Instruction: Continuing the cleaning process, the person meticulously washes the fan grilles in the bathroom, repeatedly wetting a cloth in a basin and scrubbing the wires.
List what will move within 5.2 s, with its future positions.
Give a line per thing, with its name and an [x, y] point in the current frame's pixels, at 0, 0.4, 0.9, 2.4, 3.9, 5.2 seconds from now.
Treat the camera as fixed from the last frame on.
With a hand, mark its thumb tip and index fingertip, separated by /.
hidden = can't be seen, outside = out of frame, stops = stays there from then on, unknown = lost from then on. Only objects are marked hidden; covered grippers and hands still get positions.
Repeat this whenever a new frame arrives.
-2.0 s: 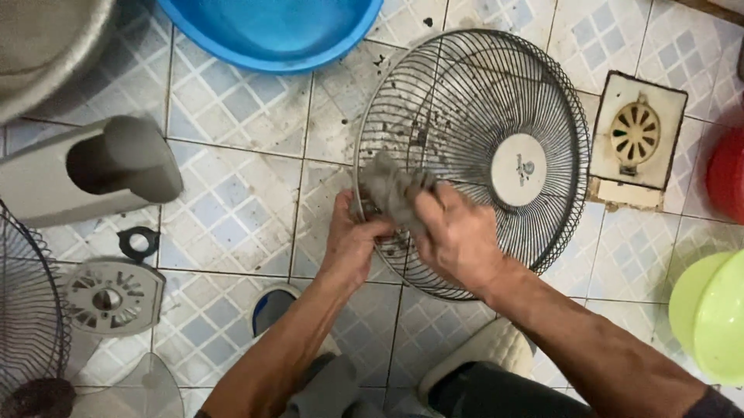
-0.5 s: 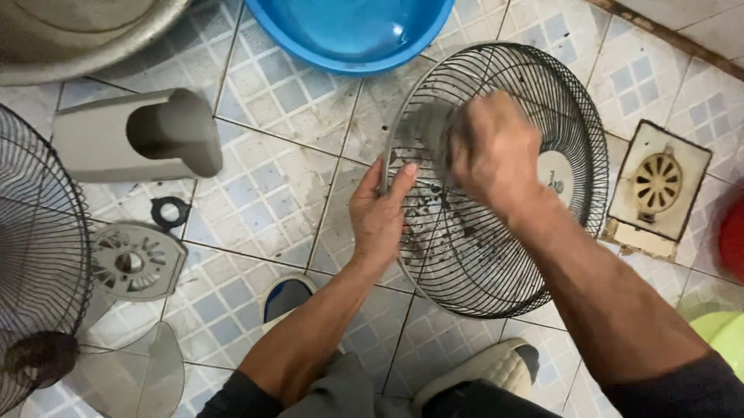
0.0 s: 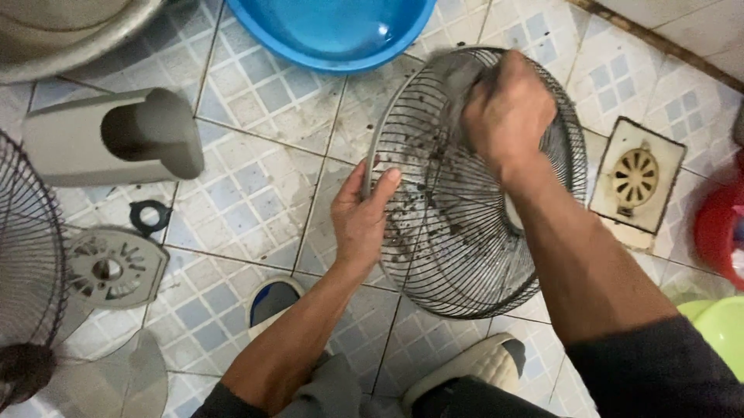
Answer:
gray cleaning cloth: [463, 84] [430, 179] [424, 144] [387, 165] [447, 188] [465, 181]
left hand: [395, 173]/[386, 161] [382, 166]/[369, 156] [381, 161]/[366, 152] [377, 170]/[371, 153] [369, 169]/[370, 163] [367, 174]/[377, 202]
right hand: [487, 84]/[502, 80] [440, 206]/[446, 195] [424, 162]/[433, 152] [392, 178]/[395, 173] [444, 206]/[448, 202] [483, 177]/[489, 173]

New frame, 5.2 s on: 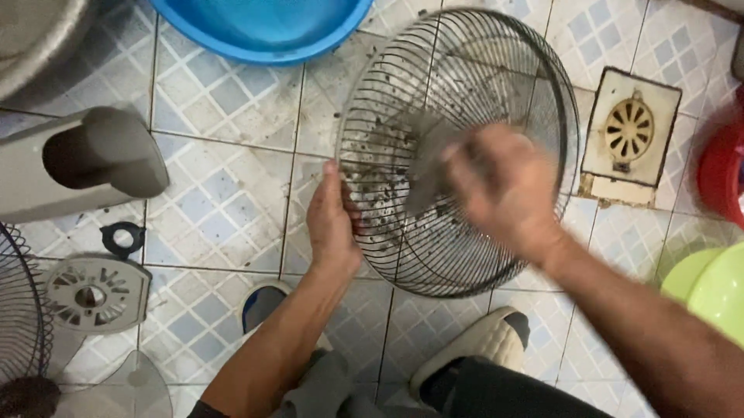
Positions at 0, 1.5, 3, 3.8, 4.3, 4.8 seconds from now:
black wire fan grille with white hub: [458, 153] [453, 158] [447, 163] [446, 163] [445, 165] [451, 166]
gray cleaning cloth: [432, 160] [486, 147] [419, 122] [384, 116] [358, 84] [378, 99]
left hand: [332, 166]/[348, 193] [388, 197]/[354, 207] [434, 232]/[373, 155] [436, 236]/[374, 159] stops
right hand: [451, 155]/[457, 149] [470, 160]/[476, 159] [425, 123]/[434, 119] [385, 122]/[400, 118] [359, 108]/[362, 96] [379, 107]/[382, 95]

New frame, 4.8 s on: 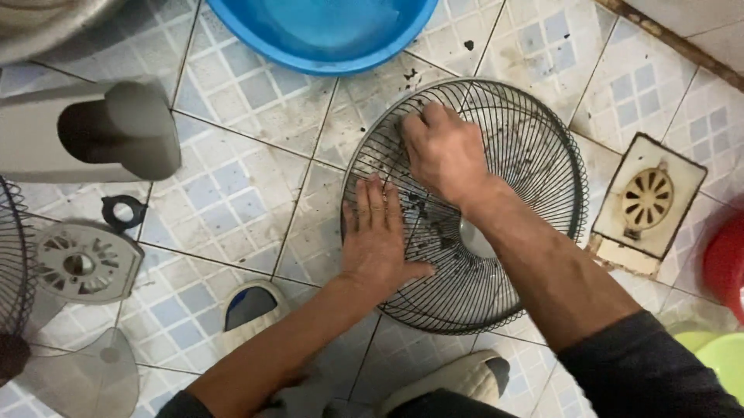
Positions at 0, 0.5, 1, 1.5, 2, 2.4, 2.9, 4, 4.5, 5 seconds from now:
black wire fan grille with white hub: [465, 206] [466, 209] [468, 209] [471, 211] [476, 212] [477, 214] [477, 217] [481, 218] [484, 220] [478, 217]
gray cleaning cloth: [406, 125] [411, 113] [453, 135] [481, 179] [481, 200] [478, 205] [523, 124] [487, 144] [455, 167] [452, 157]
left hand: [434, 274]/[392, 186] [429, 274]/[394, 187] [429, 275]/[394, 189] [434, 277]/[397, 187] [433, 279]/[398, 187] [431, 280]/[397, 187] [427, 280]/[396, 185] [422, 283]/[444, 190] [421, 283]/[431, 185] [411, 284]/[419, 177]
right hand: [406, 133]/[411, 122] [411, 114]/[419, 107] [459, 145]/[461, 136] [488, 203]/[479, 191] [490, 230]/[487, 218] [478, 229]/[477, 221] [535, 128]/[516, 116] [501, 153]/[500, 139] [469, 185]/[461, 175] [458, 178]/[456, 176]

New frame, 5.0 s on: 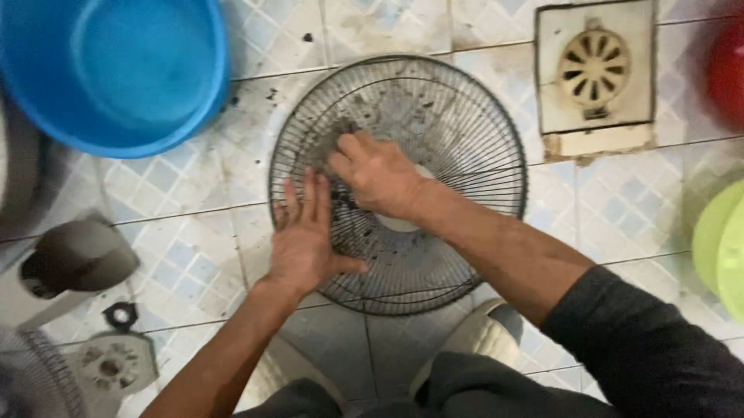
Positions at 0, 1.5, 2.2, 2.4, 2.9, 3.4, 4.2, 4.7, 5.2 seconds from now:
gray cleaning cloth: [325, 151] [402, 164] [393, 195] [430, 127] [414, 60] [389, 111] [355, 123] [453, 160] [484, 97]
right hand: [342, 166]/[339, 165] [405, 176]/[406, 165] [398, 205]/[398, 193] [446, 126]/[442, 112] [415, 59]/[433, 63] [405, 128]/[402, 116] [373, 140]/[371, 136] [441, 206]/[452, 141] [474, 100]/[499, 95]

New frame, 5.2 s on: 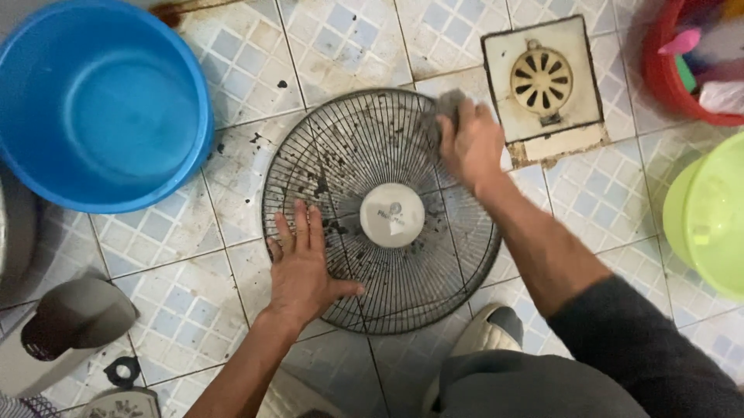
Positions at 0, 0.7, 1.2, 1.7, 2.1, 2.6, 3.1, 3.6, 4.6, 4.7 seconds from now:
black wire fan grille with white hub: [385, 211] [385, 212] [384, 215] [381, 216] [382, 212] [383, 209] [382, 211] [383, 203] [442, 115] [423, 136]
gray cleaning cloth: [444, 116] [451, 116] [441, 173] [425, 203] [447, 196] [504, 187] [514, 222] [510, 221] [396, 4] outside
left hand: [367, 296]/[313, 209] [366, 298]/[314, 211] [366, 298]/[311, 212] [366, 299]/[312, 213] [366, 298]/[313, 209] [366, 295]/[312, 208] [318, 236]/[263, 210] [247, 160]/[265, 198] [308, 122]/[278, 204] [309, 149]/[279, 219]
right hand: [435, 120]/[457, 113] [450, 113]/[465, 113] [439, 177]/[449, 179] [420, 196]/[436, 196] [452, 208]/[463, 204] [503, 187]/[515, 191] [521, 206]/[528, 213] [521, 205]/[518, 210] [378, 56]/[378, 7] outside

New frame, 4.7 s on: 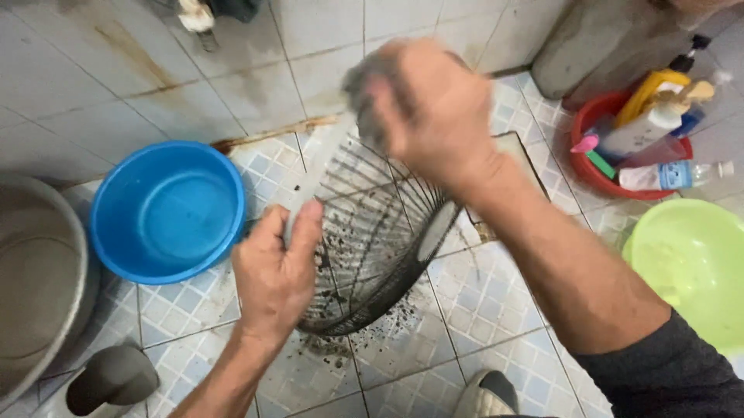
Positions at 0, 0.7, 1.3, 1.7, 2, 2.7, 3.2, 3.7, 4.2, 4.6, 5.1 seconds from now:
black wire fan grille with white hub: [378, 203] [378, 220] [376, 223] [360, 236] [363, 248] [356, 252] [349, 260] [347, 258] [347, 260] [353, 249] [344, 265]
gray cleaning cloth: [372, 95] [466, 61] [464, 58] [462, 92] [373, 138] [320, 155] [308, 149] [424, 109] [361, 117] [271, 190] [445, 115]
left hand: [313, 211]/[295, 255] [299, 241]/[281, 284] [279, 259]/[261, 297] [289, 288]/[250, 260] [366, 247]/[292, 190] [338, 261]/[273, 230] [331, 280]/[265, 252] [329, 289]/[266, 263] [322, 290]/[265, 264] [320, 269]/[271, 252] [290, 343]/[228, 317]
right hand: [369, 76]/[355, 78] [479, 49]/[475, 60] [489, 68]/[476, 46] [467, 90]/[460, 89] [336, 121]/[343, 122] [260, 188]/[281, 180] [281, 153]/[296, 153] [421, 110]/[415, 94] [374, 111]/[335, 133] [266, 208]/[248, 181] [446, 104]/[438, 96]

